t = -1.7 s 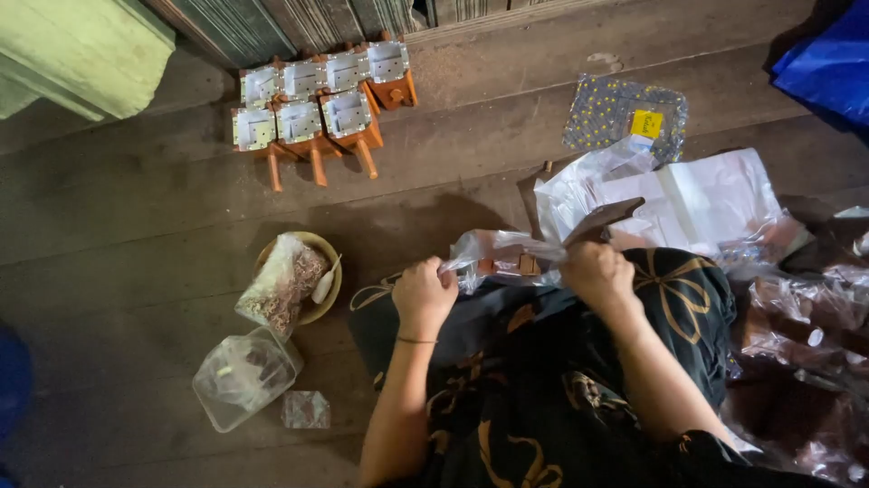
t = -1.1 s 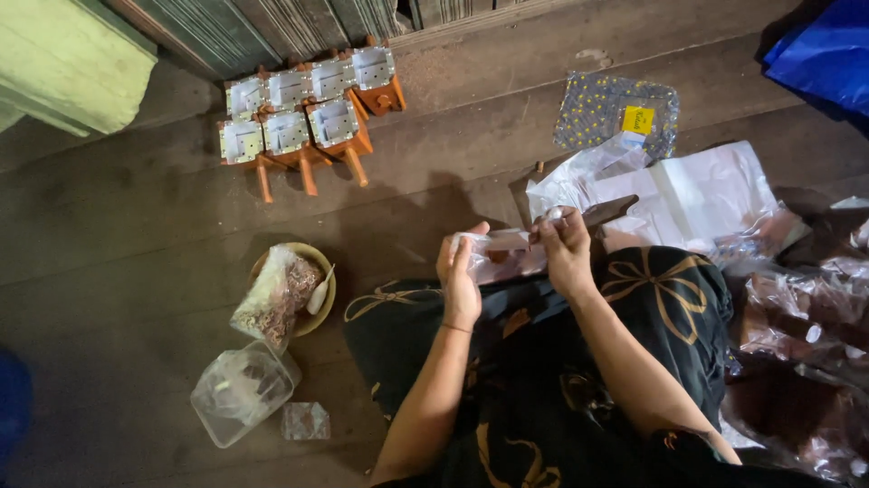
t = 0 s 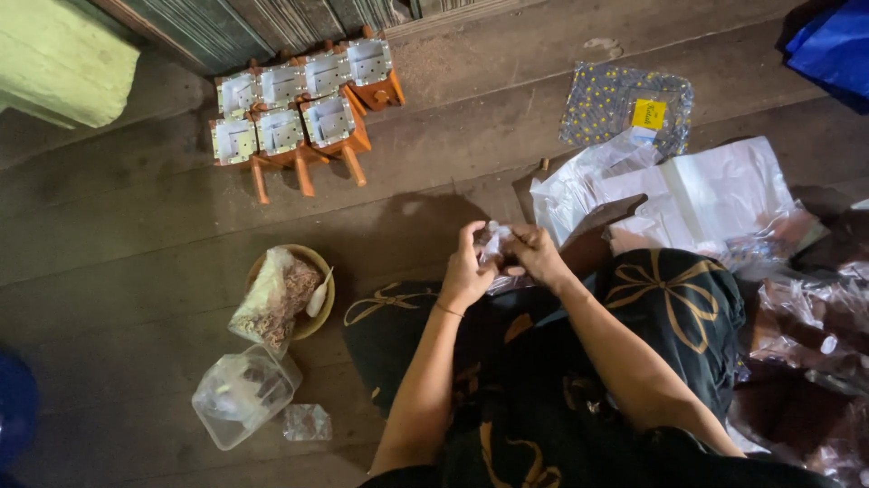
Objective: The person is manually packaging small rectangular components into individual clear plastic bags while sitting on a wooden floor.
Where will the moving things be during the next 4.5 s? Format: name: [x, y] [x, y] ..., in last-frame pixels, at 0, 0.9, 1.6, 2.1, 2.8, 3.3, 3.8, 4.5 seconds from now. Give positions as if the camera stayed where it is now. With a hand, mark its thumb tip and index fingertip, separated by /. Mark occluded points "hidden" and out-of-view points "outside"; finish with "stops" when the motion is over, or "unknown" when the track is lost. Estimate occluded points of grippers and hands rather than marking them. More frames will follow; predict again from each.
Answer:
left hand: [494, 263]/[485, 223] [493, 256]/[484, 240] [489, 247]/[488, 239] [477, 249]/[483, 246] [470, 251]/[473, 250] [497, 245]/[483, 228] [483, 252]/[485, 218] [481, 248]/[483, 228]
right hand: [502, 235]/[495, 237] [502, 236]/[498, 228] [497, 254]/[503, 244] [496, 251]/[496, 243] [528, 251]/[526, 249] [496, 239]/[502, 237] [497, 239]/[490, 231] [493, 254]/[493, 243]

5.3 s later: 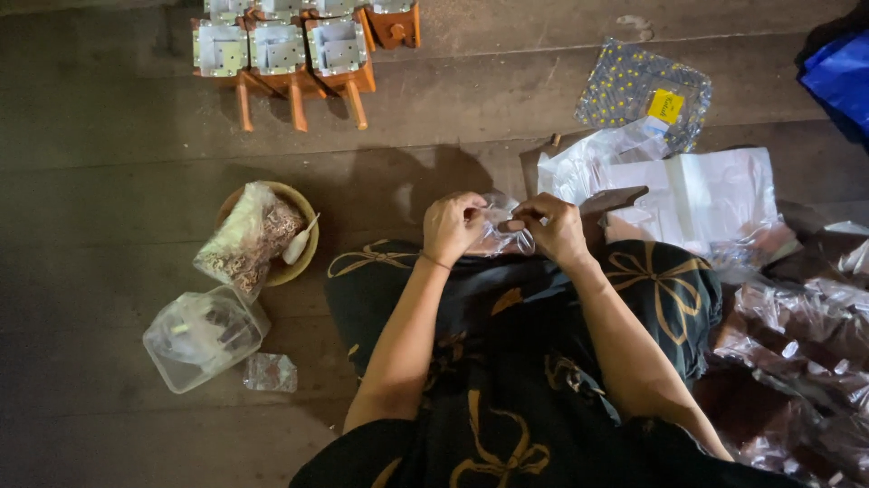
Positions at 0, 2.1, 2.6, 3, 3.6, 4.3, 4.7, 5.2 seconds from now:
clear plastic bag: [591, 160] [591, 160] [591, 160] [562, 186] [535, 182] [541, 217] [471, 259] [410, 238]
left hand: [481, 211]/[485, 207] [480, 244]/[483, 229] [557, 222]/[571, 181] [524, 182]/[542, 171] [397, 144]/[411, 145] [492, 227]/[492, 217] [498, 238]/[491, 227] [429, 229]/[412, 224]

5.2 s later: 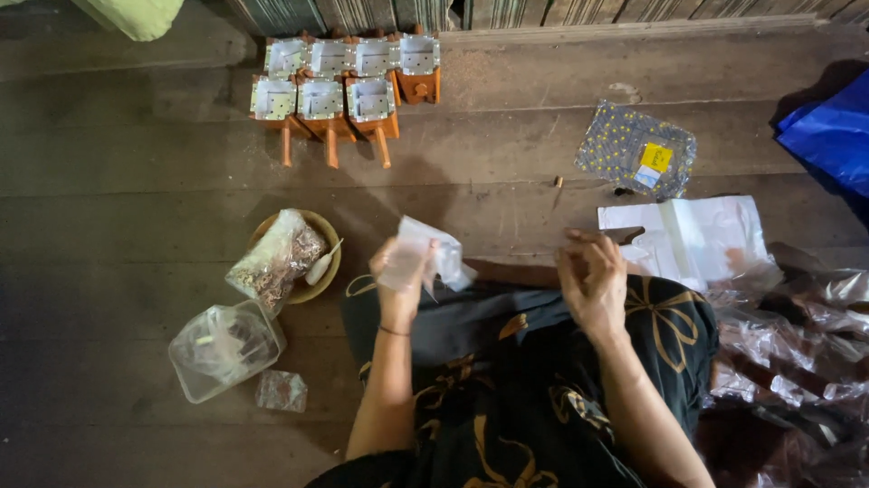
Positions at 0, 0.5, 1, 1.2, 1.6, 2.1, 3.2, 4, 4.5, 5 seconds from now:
orange wooden component with metal top and handle: [372, 106] [372, 106] [372, 106] [372, 106] [372, 106] [372, 106] [489, 143] [502, 305] [462, 299] [464, 267]
clear plastic bag: [425, 256] [468, 255] [472, 225] [492, 227] [515, 211] [496, 260] [498, 257] [472, 263] [431, 261] [448, 247]
left hand: [442, 250]/[427, 246] [460, 255]/[454, 246] [492, 248]/[496, 244] [472, 246]/[477, 238] [442, 218]/[449, 210] [459, 274]/[460, 274] [457, 254]/[453, 249] [443, 291]/[458, 260] [436, 298]/[436, 277] [457, 318]/[469, 318]
right hand: [555, 256]/[560, 256] [523, 261]/[525, 261] [499, 272]/[523, 252] [518, 253]/[520, 256] [587, 228]/[578, 191] [494, 220]/[492, 211] [502, 196]/[509, 160] [525, 322]/[507, 252] [499, 312]/[498, 245] [503, 299]/[508, 241]

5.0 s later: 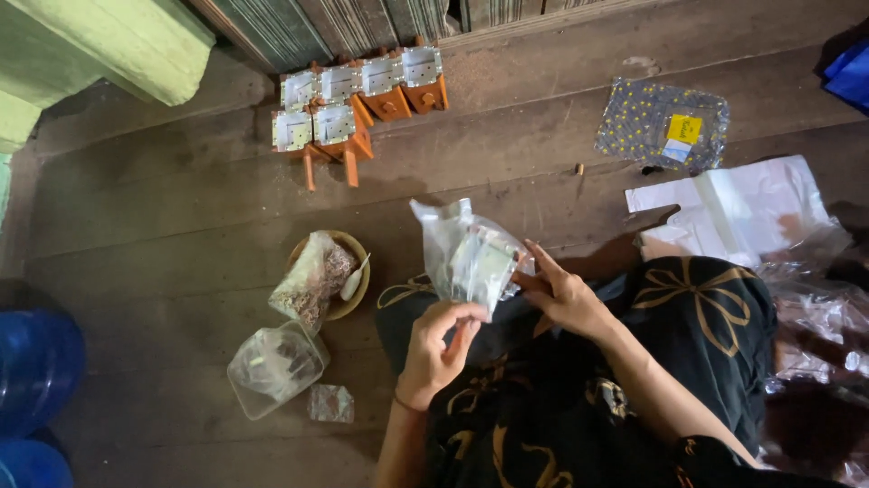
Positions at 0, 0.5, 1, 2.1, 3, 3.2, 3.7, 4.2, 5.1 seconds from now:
orange wooden component with metal top and handle: [485, 268] [517, 242] [519, 218] [532, 248] [528, 249] [523, 247] [527, 245] [524, 258] [518, 249]
clear plastic bag: [459, 252] [514, 245] [521, 234] [534, 249] [523, 247] [516, 246] [521, 244] [520, 259] [514, 249]
left hand: [476, 321]/[488, 320] [548, 325]/[470, 274] [567, 307]/[524, 280] [490, 251]/[487, 251] [497, 231]/[494, 221] [496, 228]/[489, 212] [512, 244]/[507, 209] [509, 247]/[500, 223] [483, 242]/[490, 234]
right hand: [529, 296]/[527, 237] [529, 297]/[520, 246] [548, 264]/[550, 222] [600, 236]/[618, 255] [549, 233]/[548, 228] [534, 222]/[534, 223] [514, 221]/[509, 226] [522, 250]/[515, 246] [539, 239]/[536, 238]

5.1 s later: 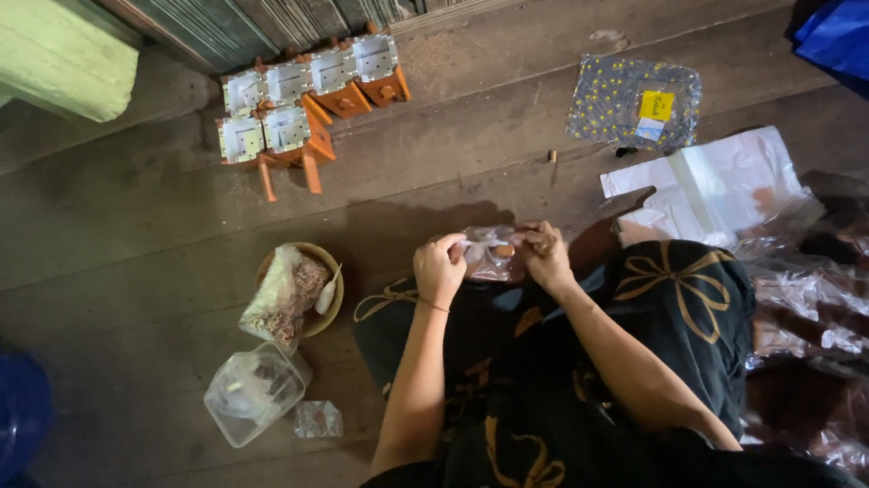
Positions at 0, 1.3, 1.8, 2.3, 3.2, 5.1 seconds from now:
left hand: [458, 249]/[464, 240] [476, 234]/[475, 210] [469, 243]/[465, 213] [467, 241]/[463, 219] [464, 240]/[466, 237] [444, 251]/[442, 246]
right hand: [515, 242]/[512, 240] [477, 229]/[482, 234] [484, 234]/[479, 228] [482, 246]/[484, 236] [500, 242]/[498, 232] unknown

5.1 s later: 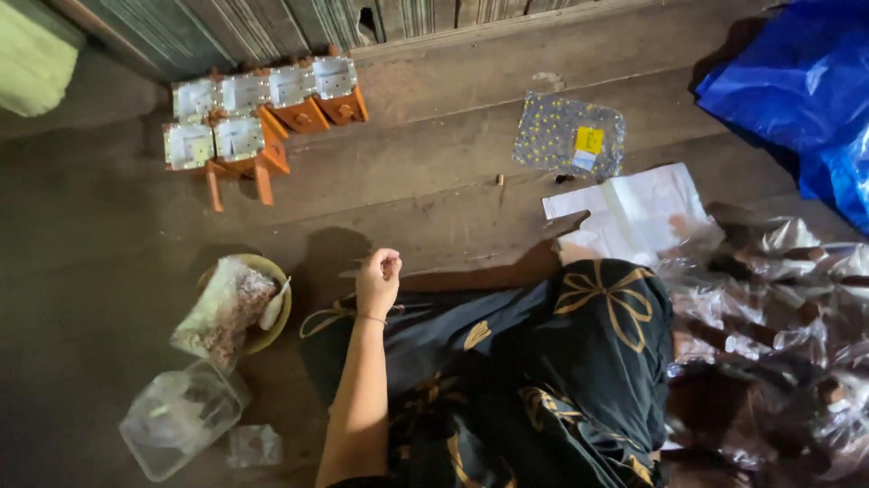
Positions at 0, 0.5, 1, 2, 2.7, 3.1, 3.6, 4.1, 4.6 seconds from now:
translucent white plastic bag: [627, 214] [627, 214] [627, 214] [590, 248] [460, 303] [445, 311] [477, 303] [584, 256] [540, 286]
left hand: [399, 261]/[397, 256] [403, 265]/[402, 261] [402, 268]/[405, 264] [495, 277]/[500, 269] [447, 294]/[429, 267] [464, 331]/[408, 247] [476, 327]/[460, 323] [437, 348]/[424, 353] [454, 300]/[490, 305]

